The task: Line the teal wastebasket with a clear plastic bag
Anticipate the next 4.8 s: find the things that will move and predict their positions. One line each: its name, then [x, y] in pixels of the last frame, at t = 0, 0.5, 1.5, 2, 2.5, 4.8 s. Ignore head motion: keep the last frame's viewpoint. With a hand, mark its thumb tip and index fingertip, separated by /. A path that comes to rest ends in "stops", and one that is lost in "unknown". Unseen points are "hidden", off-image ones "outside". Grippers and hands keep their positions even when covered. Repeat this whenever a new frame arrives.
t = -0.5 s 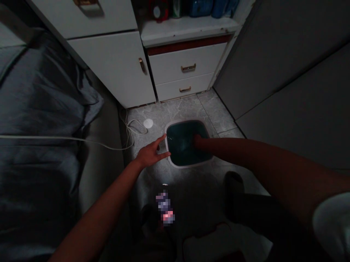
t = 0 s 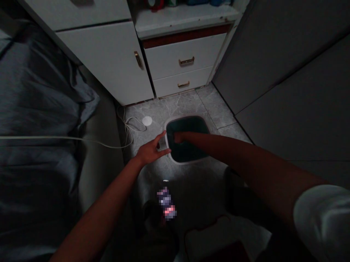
teal wastebasket: [188, 139] [190, 141] [260, 209] stops
white hinged wastebasket rim: [188, 139] [190, 141] [211, 158] [211, 158] [211, 158] [190, 147]
clear plastic bag: hidden [190, 144] [239, 188] stops
left hand: [170, 150]/[164, 132] [170, 151]/[165, 134] [171, 138]/[164, 127] [202, 133]/[150, 23] [181, 130]/[155, 79] [198, 205]/[193, 191]

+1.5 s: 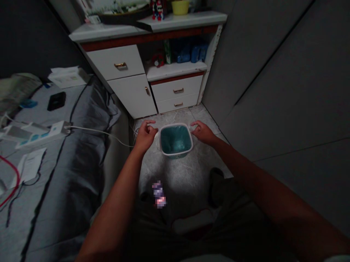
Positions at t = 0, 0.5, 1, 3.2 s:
left hand: [157, 129]/[154, 125] [162, 121]/[147, 94] [159, 123]/[150, 105] [174, 176]/[174, 171]
right hand: [192, 132]/[191, 126] [196, 121]/[199, 100] [194, 116]/[198, 99] [193, 157]/[188, 160]

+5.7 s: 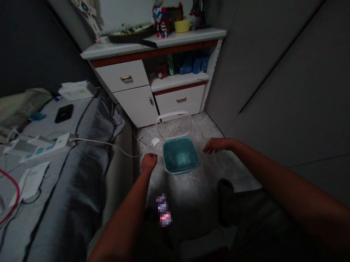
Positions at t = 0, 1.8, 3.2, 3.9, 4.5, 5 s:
white hinged wastebasket rim: [174, 125] [174, 125] [174, 125] [174, 125] [176, 130] [180, 155]
clear plastic bag: [179, 156] [188, 217] [187, 187] stops
left hand: [156, 156]/[157, 157] [111, 170]/[113, 148] unknown
right hand: [207, 152]/[204, 154] [247, 123]/[245, 116] [221, 171]/[220, 173] [208, 151]/[208, 150] [193, 128]/[192, 122] [203, 168]/[203, 171]

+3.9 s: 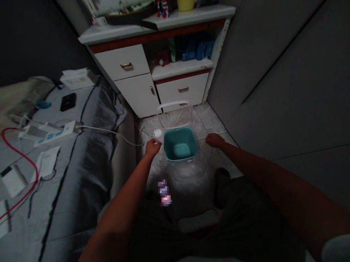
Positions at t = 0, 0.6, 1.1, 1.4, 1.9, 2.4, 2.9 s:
white hinged wastebasket rim: [175, 115] [176, 120] [180, 144] stops
left hand: [160, 143]/[159, 143] [153, 135]/[152, 136] [168, 155]/[168, 155] [169, 157]/[169, 157] [149, 115]/[149, 134] [135, 105]/[148, 125] [159, 112]/[156, 125]
right hand: [207, 141]/[207, 140] [194, 118]/[193, 112] [201, 156]/[201, 159] [199, 158]/[200, 161] [192, 117]/[201, 130] [209, 95]/[203, 118] [197, 105]/[201, 118]

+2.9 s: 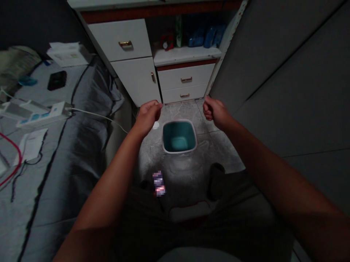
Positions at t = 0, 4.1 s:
clear plastic bag: [183, 164] [178, 156]
right hand: [203, 94]/[205, 109] [230, 133]/[226, 129]

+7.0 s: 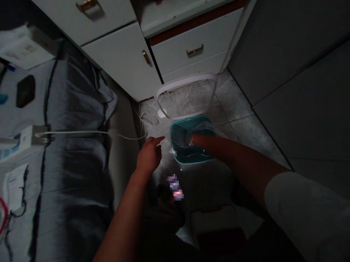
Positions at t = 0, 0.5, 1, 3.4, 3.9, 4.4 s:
white hinged wastebasket rim: [186, 97] [186, 97] [186, 97] [186, 97] [184, 98] [194, 142]
clear plastic bag: hidden [196, 150] [195, 148] [193, 140] stops
left hand: [159, 146]/[165, 137] [155, 144]/[154, 138] [173, 156]/[176, 152] [169, 124]/[169, 127] [160, 107]/[163, 107] [173, 147]/[172, 137]

